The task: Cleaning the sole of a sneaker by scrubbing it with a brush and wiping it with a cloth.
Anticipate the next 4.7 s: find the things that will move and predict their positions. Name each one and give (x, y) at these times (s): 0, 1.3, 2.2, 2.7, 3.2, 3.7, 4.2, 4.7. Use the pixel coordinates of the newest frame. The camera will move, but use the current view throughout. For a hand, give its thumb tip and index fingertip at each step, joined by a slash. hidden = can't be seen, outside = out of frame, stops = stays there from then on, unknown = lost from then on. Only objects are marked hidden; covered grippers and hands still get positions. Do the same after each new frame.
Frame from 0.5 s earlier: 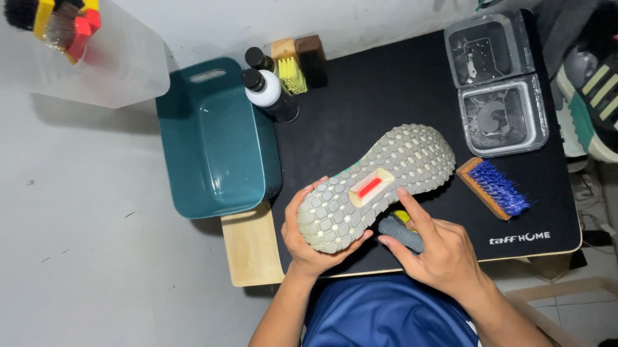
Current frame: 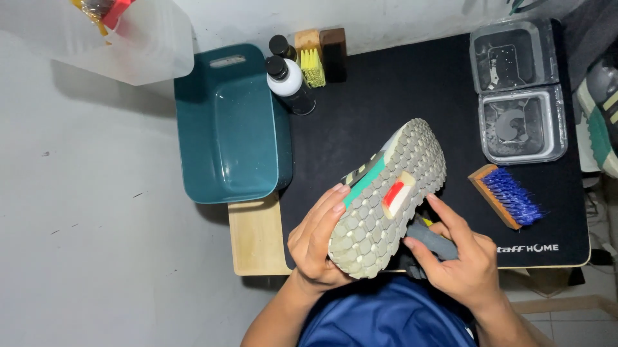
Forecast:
sneaker with grey knobbed sole: (388, 198) (382, 186) (382, 215) (377, 215) (375, 214) (379, 217) (381, 219) (374, 209)
grey cloth with yellow patch: (431, 241) (408, 265) (429, 246) (412, 259) (406, 261) (410, 266) (417, 265) (422, 255)
left hand: (362, 248)/(340, 206) (363, 223)/(335, 189) (368, 253)/(339, 202) (361, 255)/(343, 210) (355, 254)/(346, 211) (357, 256)/(350, 216) (361, 255)/(349, 216) (348, 246)/(326, 201)
right hand: (408, 241)/(436, 199) (417, 262)/(417, 254) (410, 236)/(439, 191) (391, 271)/(407, 233) (386, 253)/(384, 239) (390, 255)/(392, 242) (398, 252)/(412, 242) (442, 239)/(436, 238)

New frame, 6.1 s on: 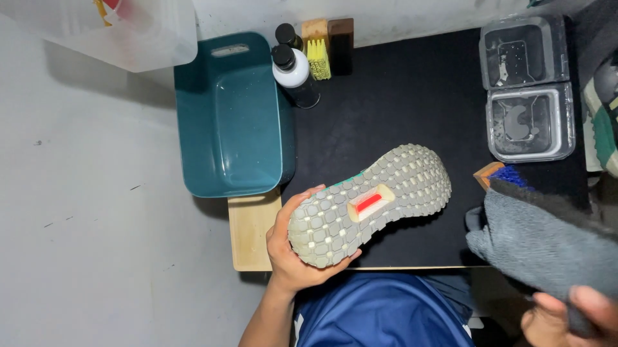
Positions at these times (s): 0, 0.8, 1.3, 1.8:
sneaker with grey knobbed sole: (370, 204) (365, 209) (363, 210) (361, 214)
grey cloth with yellow patch: (541, 246) (469, 242) (449, 246) (465, 270)
left hand: (359, 254)/(306, 193) (353, 261)/(305, 199) (352, 260)/(306, 198) (342, 266)/(306, 208)
right hand: (549, 289)/(583, 297) (489, 242)/(497, 214) (428, 292)/(455, 228) (494, 274)/(455, 250)

